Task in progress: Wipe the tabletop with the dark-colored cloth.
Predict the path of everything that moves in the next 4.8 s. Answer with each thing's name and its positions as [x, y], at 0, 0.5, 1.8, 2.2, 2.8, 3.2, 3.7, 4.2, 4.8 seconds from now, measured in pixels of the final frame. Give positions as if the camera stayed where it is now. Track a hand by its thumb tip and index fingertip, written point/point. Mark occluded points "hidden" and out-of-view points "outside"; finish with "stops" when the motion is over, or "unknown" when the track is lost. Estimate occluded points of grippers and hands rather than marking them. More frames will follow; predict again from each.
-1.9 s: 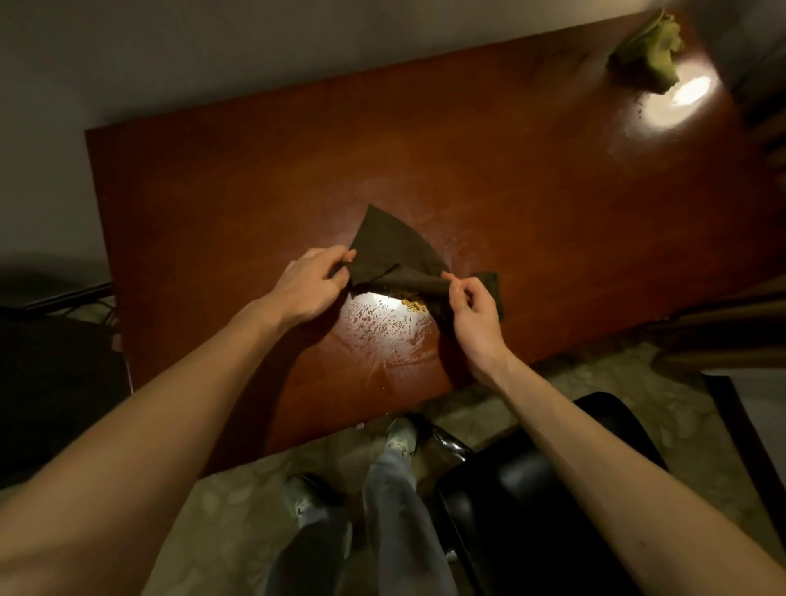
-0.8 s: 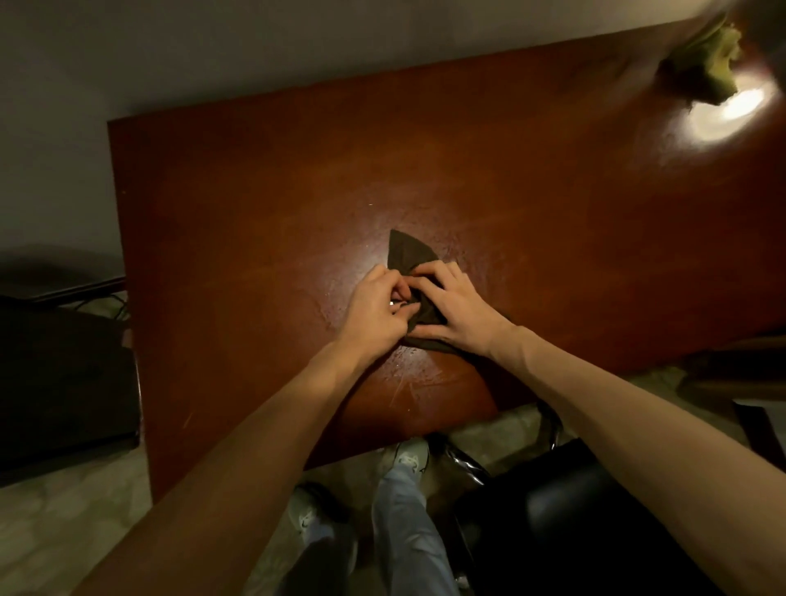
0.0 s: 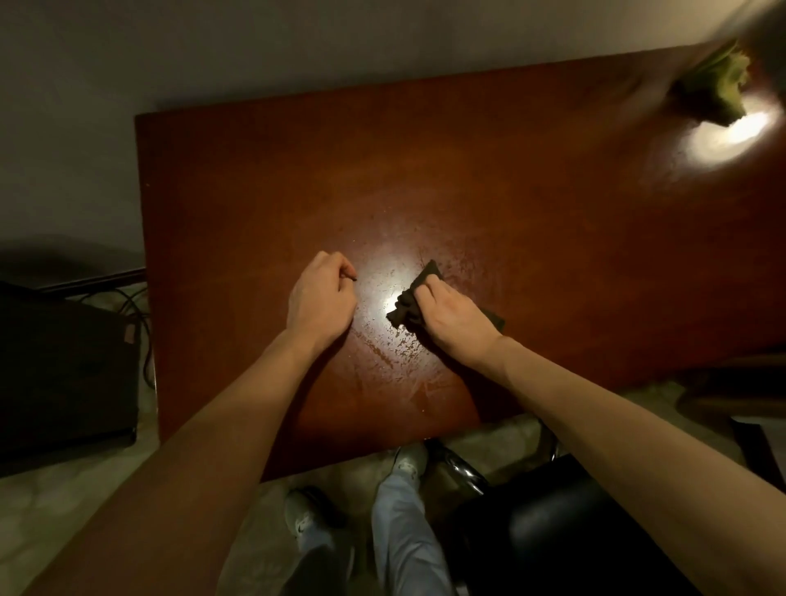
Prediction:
dark cloth: [418, 304] [506, 248] [453, 318] [444, 310] [489, 225] [460, 262] [468, 282] [489, 328] [487, 336]
left hand: [341, 274]/[354, 274] [336, 276]/[347, 281] [343, 281]/[345, 284] stops
right hand: [429, 315]/[420, 303] [503, 225]/[494, 241] [451, 332]/[454, 300] [462, 315]/[452, 300] [486, 204]/[482, 210] [455, 261]/[460, 244] [467, 280]/[464, 261] [500, 340]/[486, 305] [494, 342]/[479, 317]

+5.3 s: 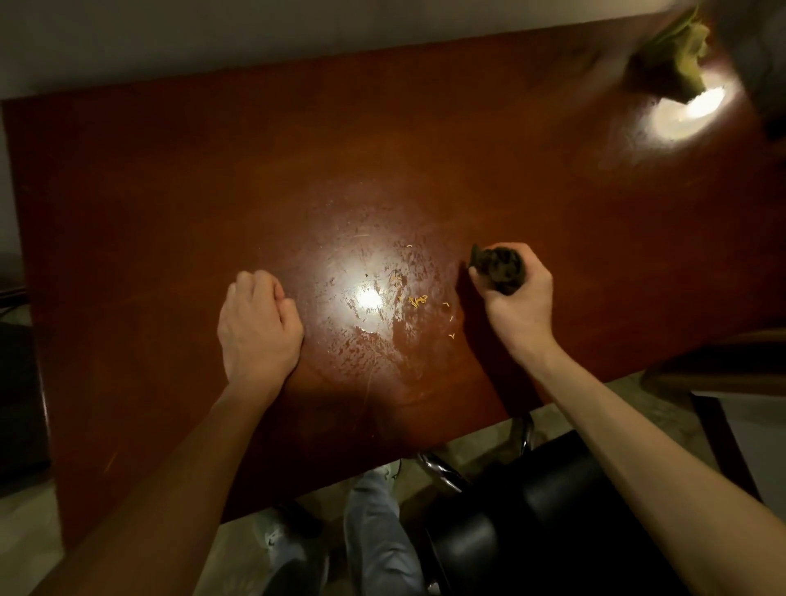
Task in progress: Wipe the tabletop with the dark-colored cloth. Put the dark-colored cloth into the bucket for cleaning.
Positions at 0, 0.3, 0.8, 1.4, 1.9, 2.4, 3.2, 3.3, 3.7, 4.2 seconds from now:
dark cloth: [499, 268] [406, 220] [423, 292] [463, 316] [398, 318] [387, 312] [254, 285] [158, 300] outside [102, 472]
left hand: [277, 301]/[276, 305] [275, 301]/[275, 304] [278, 301]/[277, 303] [278, 298]/[275, 303] [280, 300]/[276, 302] [278, 300]/[276, 304] [199, 292]/[207, 301] [109, 307]/[120, 318] outside [104, 488]/[101, 478]
right hand: [472, 275]/[486, 256] [403, 238]/[402, 219] [424, 306]/[415, 290] [447, 322]/[461, 307] [394, 335]/[408, 299] [392, 326]/[396, 302] [236, 312]/[229, 291] [158, 341]/[132, 319] outside [89, 491]/[102, 464]

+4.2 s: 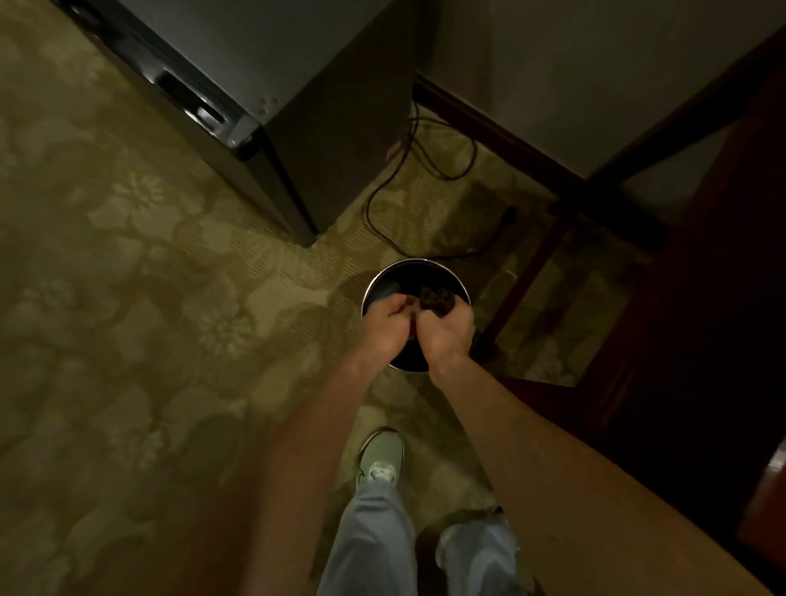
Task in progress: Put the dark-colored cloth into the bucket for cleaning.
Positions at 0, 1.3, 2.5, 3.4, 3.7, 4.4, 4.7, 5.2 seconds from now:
dark cloth: [432, 302] [416, 317] [422, 312] [476, 309] hidden hidden hidden outside
left hand: [410, 315]/[425, 306] [397, 315]/[396, 313] [402, 320]/[405, 307] [515, 311]/[528, 273] outside unknown
right hand: [418, 309]/[434, 294] [435, 306]/[436, 319] [432, 328]/[438, 307] [537, 198]/[558, 179] unknown

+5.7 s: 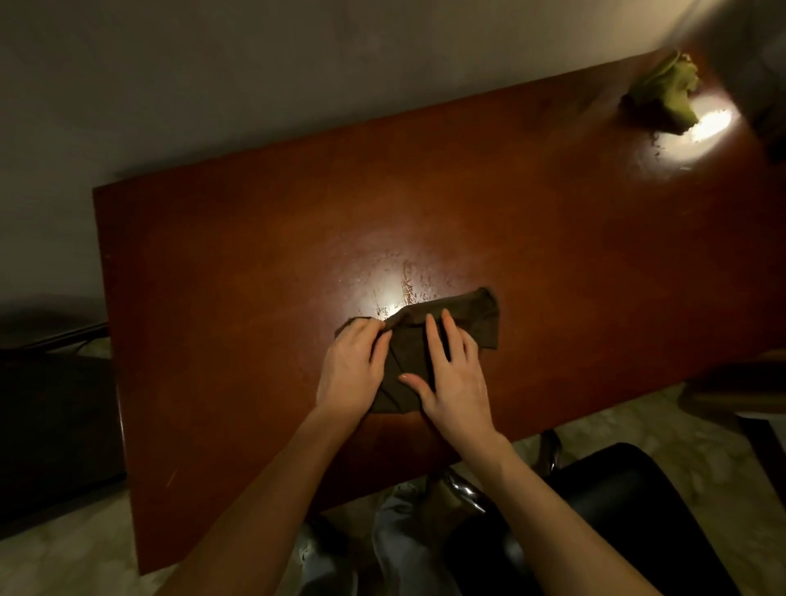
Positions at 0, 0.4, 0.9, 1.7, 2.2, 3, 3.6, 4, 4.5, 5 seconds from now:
dark cloth: [415, 348] [408, 310] [394, 316] [329, 357] [258, 333] [270, 395] [434, 362] [363, 365] [260, 409] [41, 520]
left hand: [384, 332]/[384, 332] [390, 312]/[392, 304] [386, 331]/[381, 294] [321, 329]/[328, 322] [248, 319]/[250, 306] [264, 386]/[283, 377] [307, 359]/[311, 348] [257, 366]/[264, 358] [192, 382]/[207, 381] [34, 521]/[55, 513]
right hand: [404, 370]/[433, 317] [406, 325]/[424, 283] [408, 322]/[402, 297] [321, 347]/[317, 335] [263, 340]/[248, 329] [261, 415]/[266, 364] [424, 384]/[439, 341] [359, 389]/[362, 351] [253, 460]/[242, 415] [61, 530]/[37, 501]

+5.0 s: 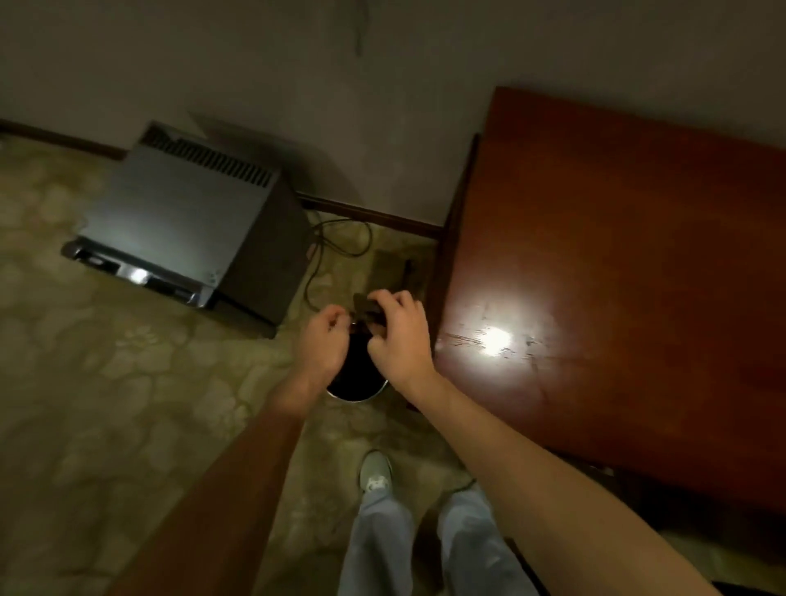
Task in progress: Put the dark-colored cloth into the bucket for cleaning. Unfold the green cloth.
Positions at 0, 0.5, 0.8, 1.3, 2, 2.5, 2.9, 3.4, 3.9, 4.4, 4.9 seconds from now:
dark cloth: [367, 318] [338, 355] [347, 364] [354, 355] [359, 361] [337, 341] [317, 284] [770, 197] outside [755, 213] [626, 169]
left hand: [342, 316]/[353, 320] [331, 356]/[336, 359] [330, 354]/[334, 364] [340, 341]/[341, 351] [345, 369]/[348, 356] [333, 342]/[333, 341] [320, 253]/[319, 257] [782, 167]/[747, 190] outside [769, 253]/[737, 209] [627, 147]/[626, 133]
right hand: [378, 335]/[369, 302] [330, 364]/[340, 350] [350, 373]/[359, 360] [362, 362]/[370, 344] [359, 373]/[368, 358] [339, 341]/[345, 336] [324, 260]/[345, 264] outside outside [769, 213]/outside [640, 167]/[647, 160]

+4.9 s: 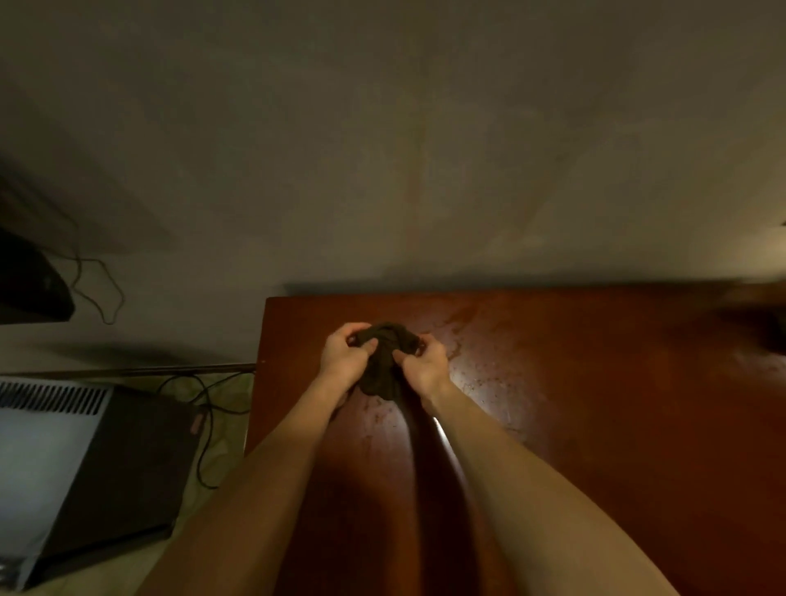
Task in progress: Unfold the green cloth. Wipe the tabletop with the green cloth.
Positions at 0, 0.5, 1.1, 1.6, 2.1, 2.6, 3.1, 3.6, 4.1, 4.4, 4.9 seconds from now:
dark cloth: [384, 358] [379, 350] [379, 350] [379, 350] [379, 350] [379, 350] [413, 331] [492, 327] stops
green cloth: outside outside outside outside [673, 312] [419, 406] [357, 411] [378, 383] [355, 354] [337, 345] [340, 347]
left hand: [374, 343]/[372, 329] [487, 324]/[492, 299] outside outside [694, 310]/[676, 304] [407, 376]/[407, 358] [347, 366]/[345, 369] [371, 351]/[376, 336] [330, 354]/[308, 328] [309, 407]/[278, 385] [301, 407]/[271, 388]
right hand: [394, 354]/[401, 343] [638, 338]/[628, 326] outside outside [720, 284]/[716, 289] [420, 344]/[416, 354] [408, 344]/[418, 333] [368, 342]/[377, 337] [341, 354]/[347, 337] [302, 367]/[319, 339] [300, 361]/[309, 346]

